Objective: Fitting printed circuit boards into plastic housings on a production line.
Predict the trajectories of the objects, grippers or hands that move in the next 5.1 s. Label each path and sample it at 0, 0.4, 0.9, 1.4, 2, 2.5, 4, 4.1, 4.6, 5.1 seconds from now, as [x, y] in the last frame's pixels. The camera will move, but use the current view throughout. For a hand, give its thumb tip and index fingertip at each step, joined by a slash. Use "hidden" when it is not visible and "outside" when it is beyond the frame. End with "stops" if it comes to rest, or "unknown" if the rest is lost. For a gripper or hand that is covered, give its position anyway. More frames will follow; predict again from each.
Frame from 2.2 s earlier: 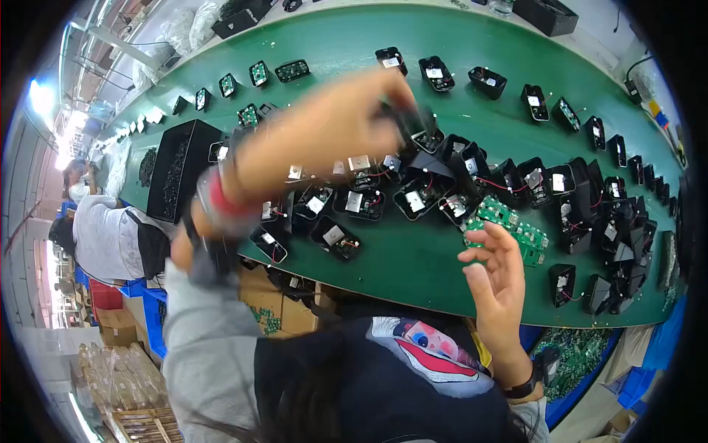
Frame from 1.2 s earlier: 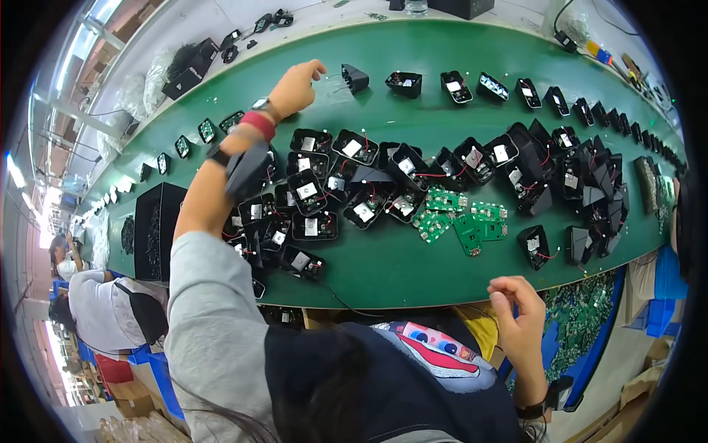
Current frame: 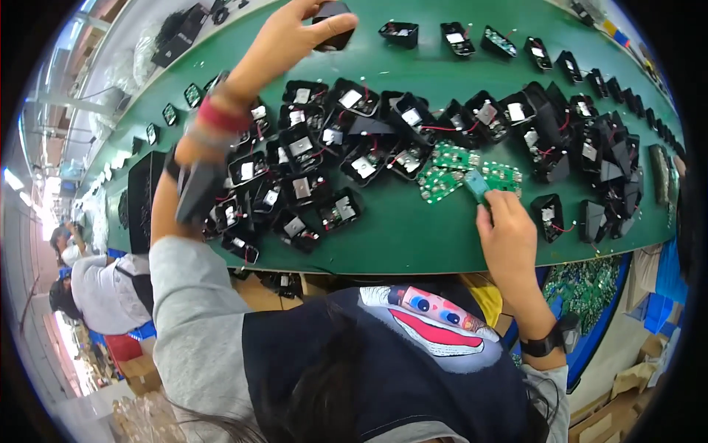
black plastic housing: [333, 27] [409, 140] [448, 168] [445, 187] [453, 201] [445, 214] [447, 208] [446, 206] [443, 197] [438, 195]
green circuit board: [477, 186] [495, 176] [492, 180] [463, 167] [479, 208] [460, 207] [458, 213] [458, 211] [458, 200] [454, 197]
left hand: [352, 33]/[341, 11] [358, 114]/[384, 101] [455, 166]/[464, 131] [451, 189]/[465, 162] [451, 215]/[470, 189] [450, 213]/[469, 188] [459, 234]/[469, 162] [455, 232]/[468, 166] [461, 234]/[473, 166] [457, 231]/[471, 155]
right hand: [487, 211]/[489, 197] [504, 196]/[495, 184] [499, 199]/[491, 189] [492, 154]/[477, 158] [493, 187]/[491, 197] [487, 186]/[482, 190] [492, 215]/[489, 203] [489, 217]/[486, 205] [488, 216]/[492, 184] [473, 197]/[472, 167]

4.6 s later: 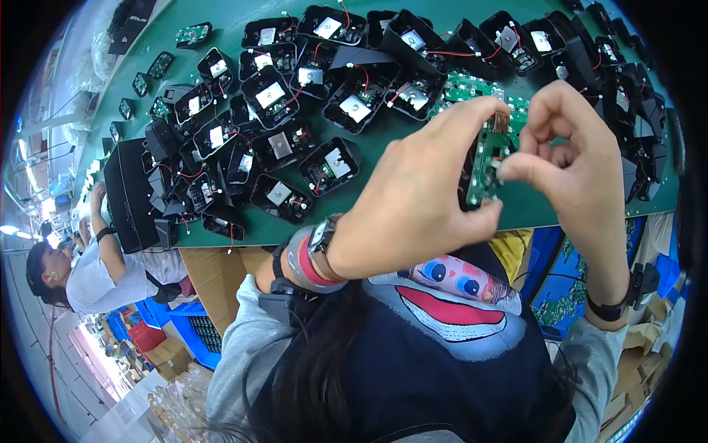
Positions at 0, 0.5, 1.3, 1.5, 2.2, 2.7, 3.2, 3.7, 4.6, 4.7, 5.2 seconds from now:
black plastic housing: [478, 164] [473, 164] [480, 160] [484, 160] [473, 167] [474, 184] [475, 181] [470, 181] [469, 181] [466, 181] [462, 173]
green circuit board: [490, 161] [487, 159] [492, 168] [526, 159] [480, 164] [480, 185] [483, 179] [477, 180] [488, 185] [481, 186] [469, 173]
left hand: [488, 199]/[505, 110] [483, 195]/[502, 95] [500, 193]/[477, 90] [508, 182]/[487, 102] [476, 177]/[491, 118] [482, 212]/[507, 139] [488, 218]/[500, 129] [488, 220]/[497, 135] [481, 211]/[493, 125] [480, 212]/[492, 125] [469, 193]/[481, 131]
right hand: [521, 174]/[527, 135] [506, 153]/[499, 110] [506, 176]/[510, 152] [540, 157]/[538, 150] [491, 156]/[508, 118] [494, 169]/[476, 132] [497, 186]/[482, 135] [508, 190]/[497, 142] [489, 178]/[493, 146] [488, 174]/[490, 144] [476, 151]/[481, 134]

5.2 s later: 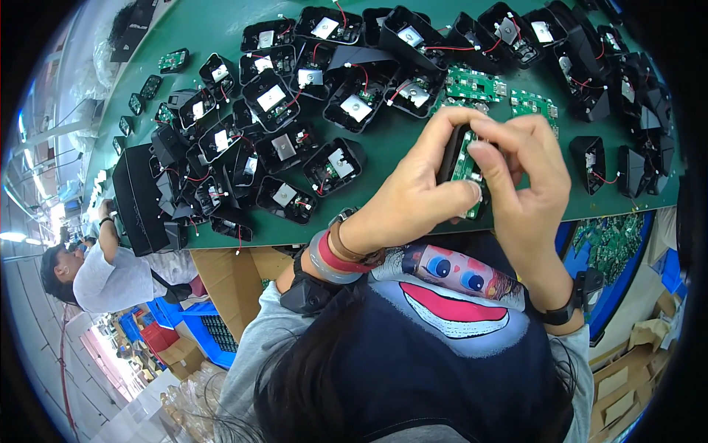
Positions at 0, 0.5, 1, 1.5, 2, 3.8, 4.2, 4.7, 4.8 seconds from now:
black plastic housing: [462, 172] [453, 172] [455, 160] [127, 92] [122, 83] stops
black plastic housing: hidden hidden hidden outside outside [471, 138] [467, 141] [468, 145] [470, 149]
green circuit board: [469, 172] [454, 169] [454, 156] [132, 87] [123, 81] stops
green circuit board: [532, 124] [532, 124] [532, 124] [532, 124] [532, 124] [533, 127] [542, 135] [532, 120] [516, 109]
left hand: [472, 191]/[483, 127] [463, 189]/[473, 125] [460, 189]/[471, 111] [211, 52]/[216, 32] [283, 1]/outside [504, 187]/[483, 74] [497, 200]/[484, 78] [495, 192]/[472, 98] [500, 199]/[478, 95]
right hand: [478, 147]/[482, 130] [463, 136]/[459, 116] [458, 184]/[468, 103] [472, 207]/[459, 176] [543, 216]/[541, 201] [538, 138]/[551, 76] [545, 149]/[552, 88] [544, 132]/[552, 77] [532, 123]/[541, 70]

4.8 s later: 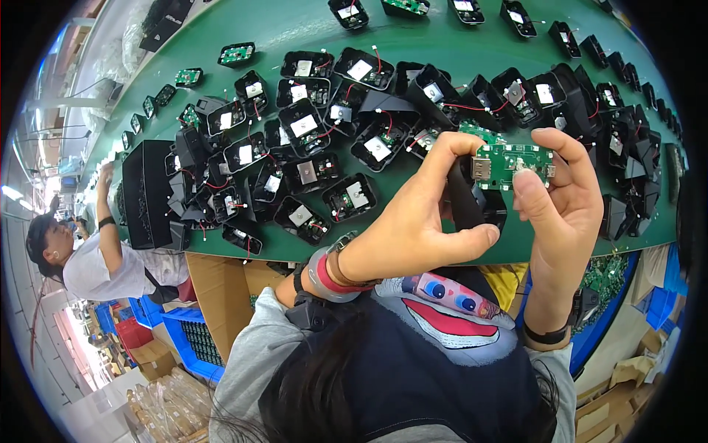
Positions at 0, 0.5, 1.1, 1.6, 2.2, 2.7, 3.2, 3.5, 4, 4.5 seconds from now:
black plastic housing: [472, 195] [480, 208] [471, 188] [478, 208] [483, 214] [492, 221] [492, 212] [481, 202] [480, 203] [473, 195]
green circuit board: [512, 166] [520, 172] [492, 179] [495, 222] [502, 218] [505, 216] [505, 211] [500, 213] [507, 215] [487, 203]
left hand: [492, 236]/[484, 152] [486, 247]/[504, 179] [492, 229]/[484, 131] [477, 241]/[501, 171] [493, 260]/[508, 171] [494, 243]/[515, 172] [495, 241]/[518, 165] [499, 247]/[498, 152] [499, 250]/[508, 166] [494, 227]/[499, 160]
right hand: [523, 178]/[536, 136] [531, 183]/[528, 155] [502, 197]/[514, 189] [508, 212]/[515, 197] [516, 226]/[522, 214] [511, 228]/[519, 218] [515, 213]/[526, 177] [512, 217]/[517, 188] [513, 215]/[512, 193] [497, 209]/[499, 185]

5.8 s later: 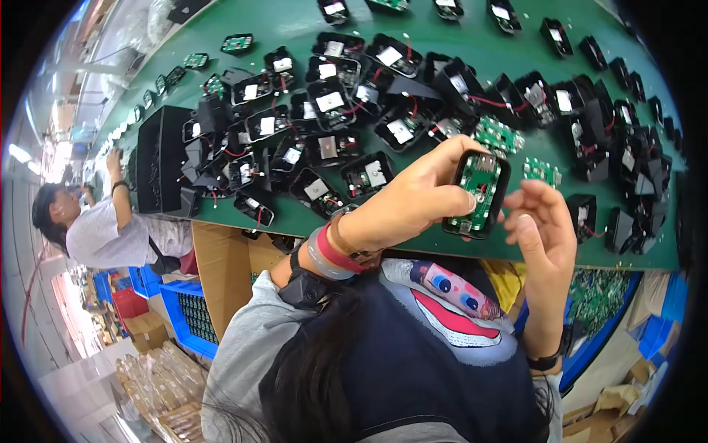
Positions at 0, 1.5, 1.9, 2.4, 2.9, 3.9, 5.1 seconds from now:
black plastic housing: [476, 195] [287, 21] stops
black plastic housing: [333, 10] [425, 146] [476, 163] [486, 168] [507, 169] [503, 196] [502, 186]
green circuit board: [477, 193] [287, 19] stops
green circuit board: [498, 135] [504, 139] [570, 187] [507, 168] [529, 184] [523, 184] [518, 186]
left hand: [477, 205]/[497, 163] [448, 146]/[437, 101] [491, 160]/[495, 124] [494, 183]/[501, 122] [499, 203]/[515, 138] [514, 217]/[532, 170] [510, 221]/[523, 155]
right hand: [524, 217]/[526, 183] [516, 155]/[529, 144] [584, 187]/[585, 163] [531, 148]/[519, 127] [552, 172]/[553, 148] [524, 212]/[533, 192] [539, 205]/[539, 192]

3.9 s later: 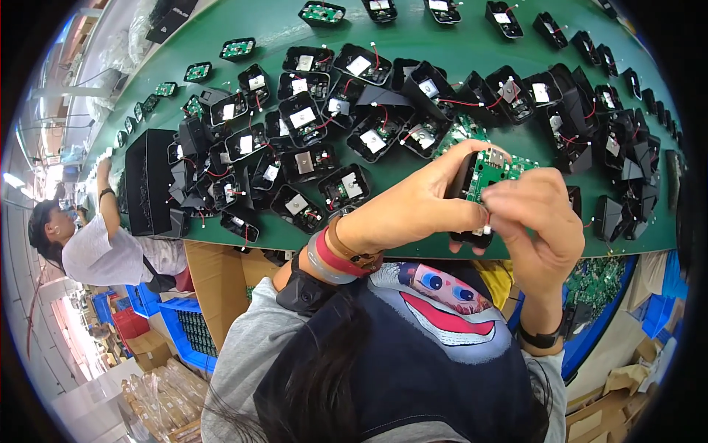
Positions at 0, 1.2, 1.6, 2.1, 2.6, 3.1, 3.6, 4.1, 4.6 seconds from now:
black plastic housing: [471, 197] [468, 187] [471, 205] [417, 222] [414, 236] [407, 201] [422, 177] [419, 173] [428, 173]
green circuit board: [487, 186] [482, 188] [459, 205] [427, 229] [421, 239] [435, 220] [451, 187] [426, 171] [432, 171]
left hand: [482, 219]/[502, 166] [480, 222]/[488, 152] [475, 229]/[476, 166] [437, 258]/[433, 179] [426, 263]/[423, 182] [454, 258]/[420, 144] [460, 243]/[434, 125] [446, 210]/[433, 123] [442, 198]/[444, 125]
right hand: [494, 212]/[499, 192] [511, 202]/[509, 189] [501, 216]/[498, 207] [470, 231]/[468, 226] [459, 229]/[448, 224] [445, 218]/[449, 179] [466, 181]/[457, 167] [447, 170]/[452, 153] [443, 161]/[461, 139]

